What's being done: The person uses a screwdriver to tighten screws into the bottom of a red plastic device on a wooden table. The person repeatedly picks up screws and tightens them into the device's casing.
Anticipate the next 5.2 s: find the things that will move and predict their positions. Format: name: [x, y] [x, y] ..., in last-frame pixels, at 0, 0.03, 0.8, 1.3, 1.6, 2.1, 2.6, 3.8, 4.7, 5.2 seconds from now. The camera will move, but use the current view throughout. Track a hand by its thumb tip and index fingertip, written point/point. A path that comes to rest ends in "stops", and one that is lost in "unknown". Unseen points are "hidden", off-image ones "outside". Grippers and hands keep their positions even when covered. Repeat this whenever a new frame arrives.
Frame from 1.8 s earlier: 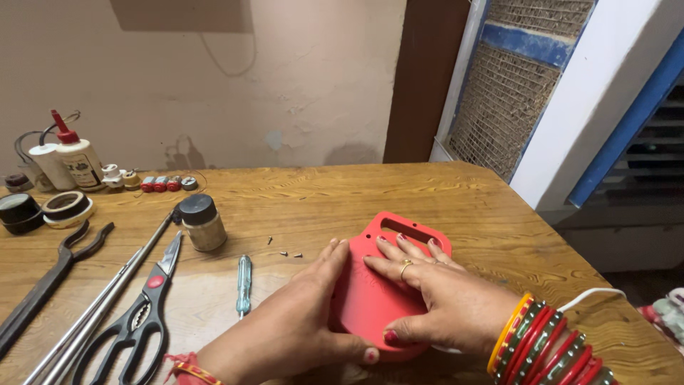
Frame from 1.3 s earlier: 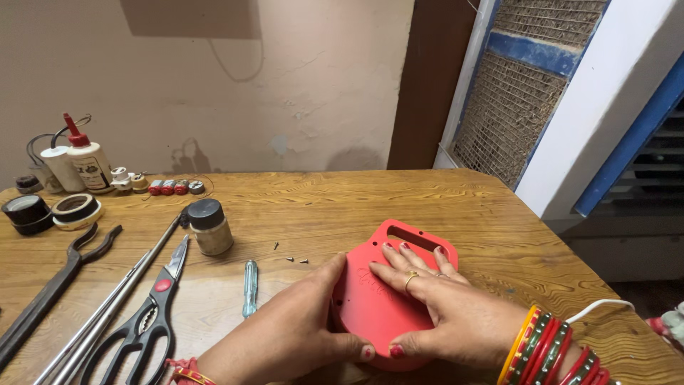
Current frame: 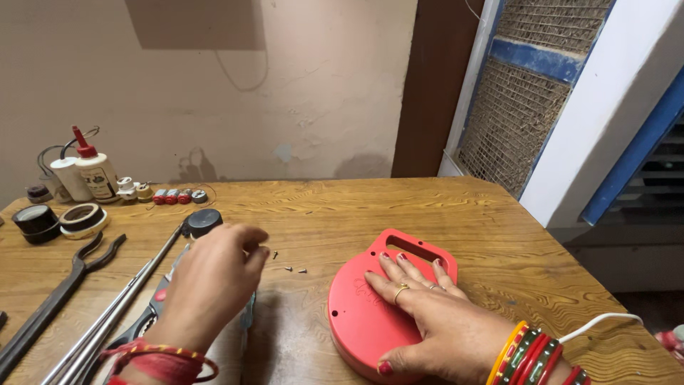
clear blue-green tester screwdriver: [249, 310] [249, 310] [249, 310] [249, 310] [249, 310] [249, 310] [249, 310] [249, 310] [273, 238] [318, 244]
small metal screw: [287, 268] [287, 268] hidden hidden hidden [315, 264] [335, 310] hidden hidden hidden
left hand: [264, 247]/[258, 236] [266, 251]/[262, 243] [288, 268]/[289, 266] [287, 271]/[291, 266] [286, 269]/[289, 264] [312, 267]/[309, 275] [329, 296]/[331, 278] [285, 266]/[278, 249] [278, 234]/[249, 190] [329, 251]/[296, 198]

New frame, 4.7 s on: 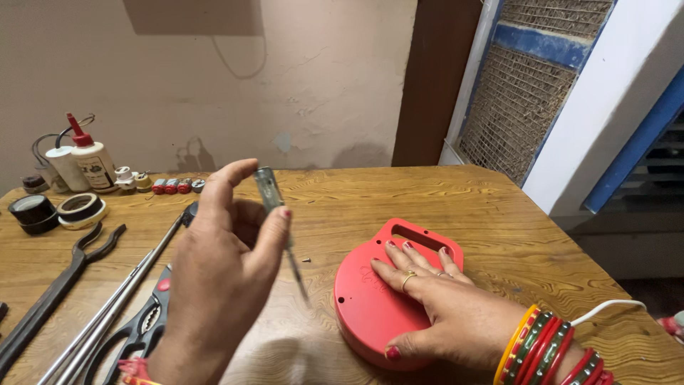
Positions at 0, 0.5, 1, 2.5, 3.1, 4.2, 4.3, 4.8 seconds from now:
clear blue-green tester screwdriver: [279, 219] [326, 224] [331, 227] [321, 229] [322, 223] [322, 222] [322, 217] [319, 216]
left hand: [283, 217]/[252, 173] [335, 233]/[302, 179] [339, 241]/[313, 188] [331, 223]/[315, 188] [330, 219]/[318, 193] [336, 220]/[317, 193] [328, 223]/[316, 189] [327, 221]/[317, 186]

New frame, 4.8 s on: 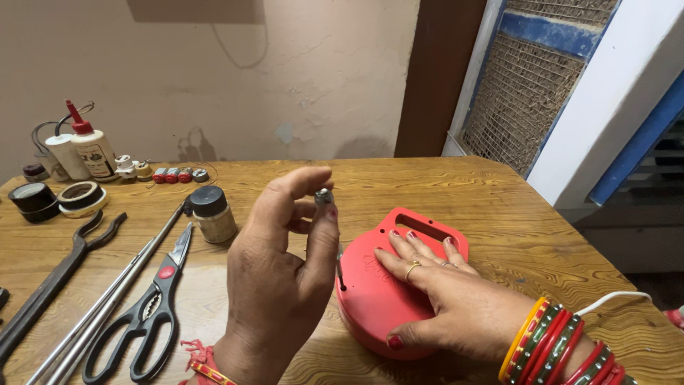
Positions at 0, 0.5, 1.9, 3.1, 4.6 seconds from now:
clear blue-green tester screwdriver: [325, 203] [324, 207] [345, 221] [352, 209] [323, 204]
left hand: [331, 210]/[321, 174] [326, 206]/[317, 172] [367, 224]/[349, 190] [354, 215]/[358, 183] [337, 205]/[327, 170]

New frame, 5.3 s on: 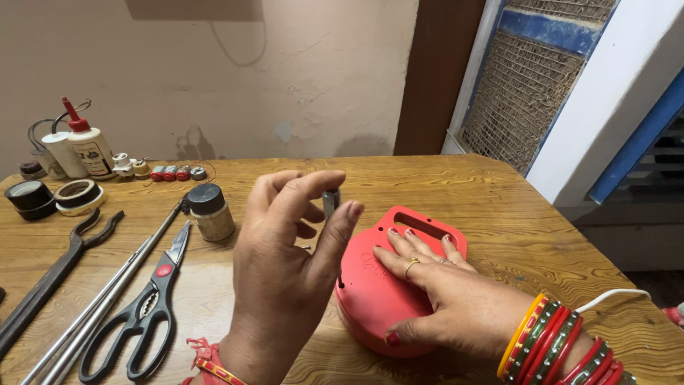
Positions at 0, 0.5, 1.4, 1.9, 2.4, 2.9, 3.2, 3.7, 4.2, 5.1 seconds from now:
clear blue-green tester screwdriver: [331, 206] [368, 218] [342, 214] [339, 213] [330, 210] [350, 212] [348, 210] [373, 205] [369, 207] [369, 218]
left hand: [351, 208]/[333, 176] [365, 216]/[337, 192] [370, 206]/[350, 174] [366, 204]/[342, 179] [356, 205]/[342, 181] [366, 211]/[354, 183] [367, 201]/[354, 188] [380, 203]/[376, 185] [376, 210]/[369, 187] [395, 202]/[376, 188]

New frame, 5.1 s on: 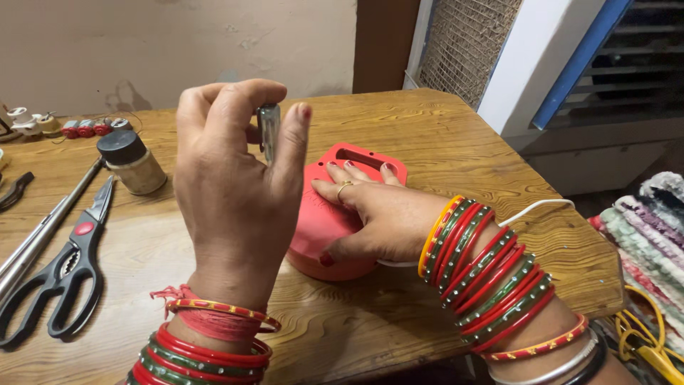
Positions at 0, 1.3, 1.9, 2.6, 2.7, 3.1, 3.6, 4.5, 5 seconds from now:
clear blue-green tester screwdriver: [269, 134] [263, 110] [255, 114] [244, 120] [248, 122] [243, 126] [240, 113] stops
left hand: [296, 112]/[273, 98] [273, 103]/[260, 84] [256, 108]/[254, 92] [270, 93]/[251, 93] [271, 102]/[249, 94] [273, 104]/[250, 89] [247, 104]/[245, 87] [237, 103]/[235, 84] [233, 107]/[226, 76]

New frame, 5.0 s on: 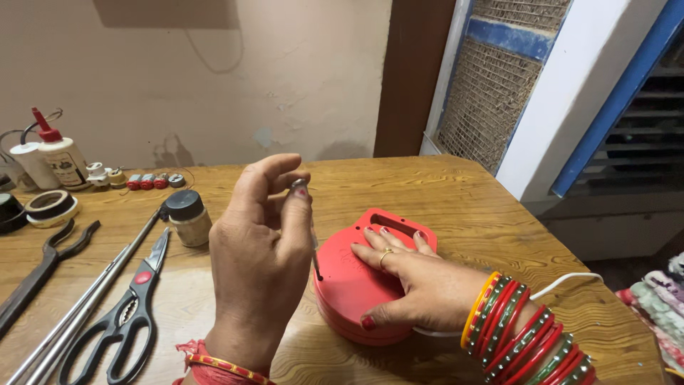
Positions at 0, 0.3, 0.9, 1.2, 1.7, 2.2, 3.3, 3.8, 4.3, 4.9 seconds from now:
clear blue-green tester screwdriver: [301, 194] [299, 195] [304, 193] [301, 193] [301, 193] [304, 197] [303, 194] [336, 207] [334, 217] [307, 217]
left hand: [300, 189]/[295, 163] [309, 188]/[298, 175] [310, 184]/[308, 165] [316, 188]/[305, 172] [318, 188]/[300, 170] [327, 189]/[304, 172] [312, 188]/[303, 176] [335, 192]/[307, 171] [323, 185]/[283, 151] [301, 178]/[297, 164]

